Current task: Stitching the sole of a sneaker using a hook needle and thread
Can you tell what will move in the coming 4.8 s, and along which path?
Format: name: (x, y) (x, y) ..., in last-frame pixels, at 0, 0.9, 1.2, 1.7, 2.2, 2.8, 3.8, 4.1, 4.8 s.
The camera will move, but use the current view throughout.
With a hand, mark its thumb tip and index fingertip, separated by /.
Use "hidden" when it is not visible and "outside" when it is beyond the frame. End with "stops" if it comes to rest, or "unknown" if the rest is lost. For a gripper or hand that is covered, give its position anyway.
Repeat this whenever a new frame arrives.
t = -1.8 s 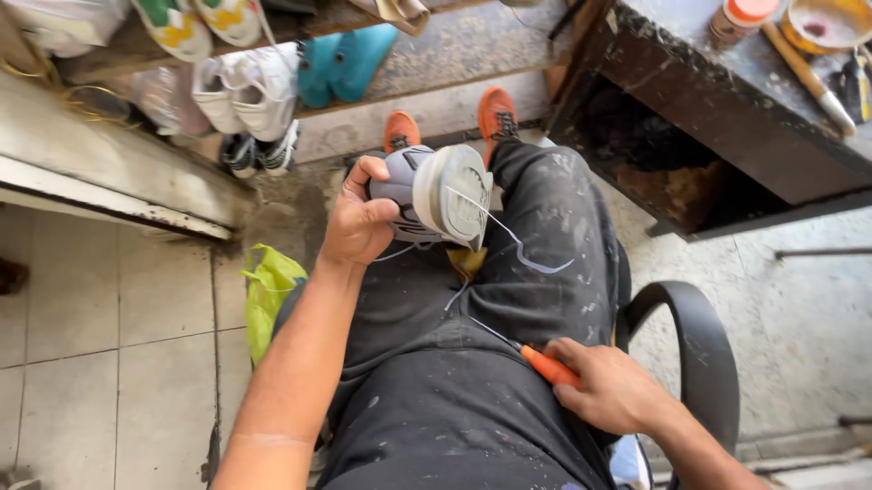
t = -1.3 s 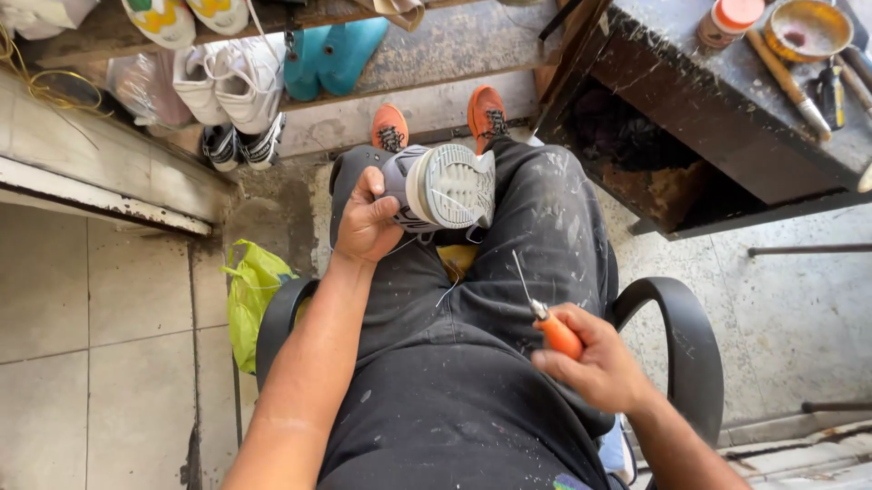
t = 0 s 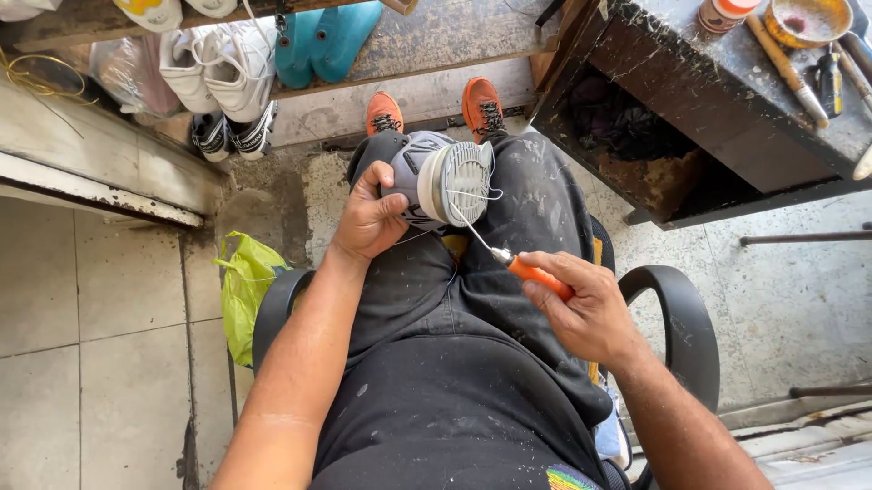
orange-handled hook needle: (518, 267) (537, 245) (526, 244) (496, 237) (460, 228) (474, 243) (450, 233) (444, 235) (446, 227)
white stitching thread: (470, 195) (487, 201) (482, 206) (484, 208) (476, 206) (478, 217) (466, 216) (464, 217) (319, 253)
left hand: (410, 198)/(388, 185) (426, 219)/(402, 189) (436, 220)/(401, 194) (445, 218)/(408, 194) (441, 216)/(404, 195) (441, 217)/(411, 197) (428, 206)/(404, 192) (427, 205)/(403, 191) (423, 197)/(399, 184)
right hand: (526, 281)/(517, 253) (558, 257)/(538, 236) (545, 251)/(524, 236) (510, 240)/(492, 232) (470, 239)/(470, 239) (493, 256)/(481, 247) (464, 245)/(460, 245) (457, 246)/(455, 245) (459, 234)/(450, 225)

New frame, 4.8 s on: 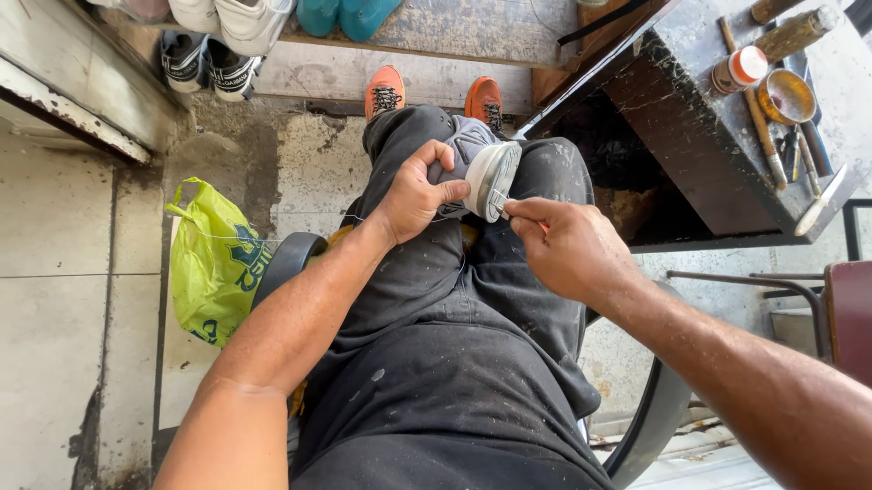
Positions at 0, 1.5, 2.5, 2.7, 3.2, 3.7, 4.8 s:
gray sneaker with white sole: (481, 167) (600, 187) (554, 196) (564, 193) (568, 196) (570, 196) (581, 193)
orange-handled hook needle: (505, 212) (651, 200) hidden hidden (647, 230) (645, 227) (645, 211)
white stitching thread: (347, 218) (413, 220) (513, 189) (526, 188) (528, 176) (529, 165) (541, 195)
left hand: (470, 180)/(448, 162) (630, 201)/(609, 106) (495, 194)/(495, 192) (510, 184)/(515, 179) (548, 202)/(551, 204) (522, 212)/(520, 211) (512, 186)/(529, 164)
right hand: (520, 222)/(507, 212) (656, 191)/(645, 195) (648, 202)/(641, 198) (649, 202)/(642, 200) (644, 200)/(640, 201) stops

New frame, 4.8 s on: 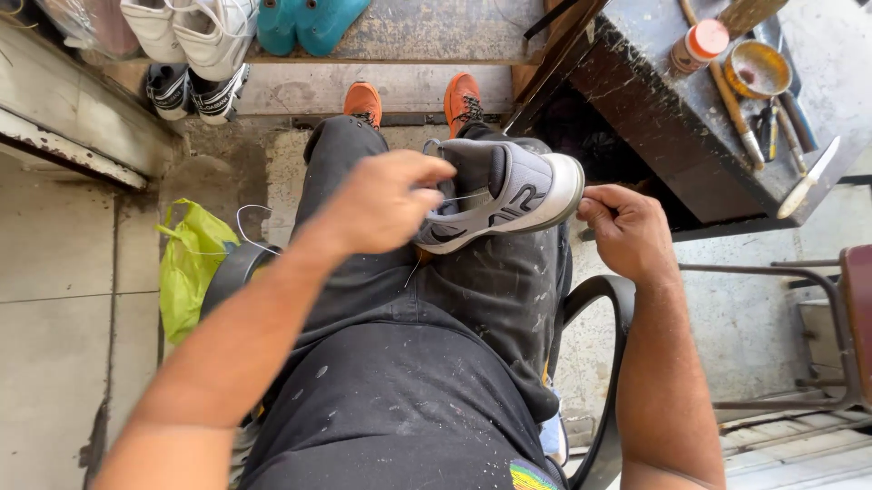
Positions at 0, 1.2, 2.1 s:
white stitching thread: (461, 199) (355, 210) (339, 212)
left hand: (429, 192)/(447, 169) (532, 200)/(520, 196) (529, 218)/(536, 211)
right hand: (576, 197)/(575, 199) (580, 215)/(580, 213) (585, 214)/(579, 216)

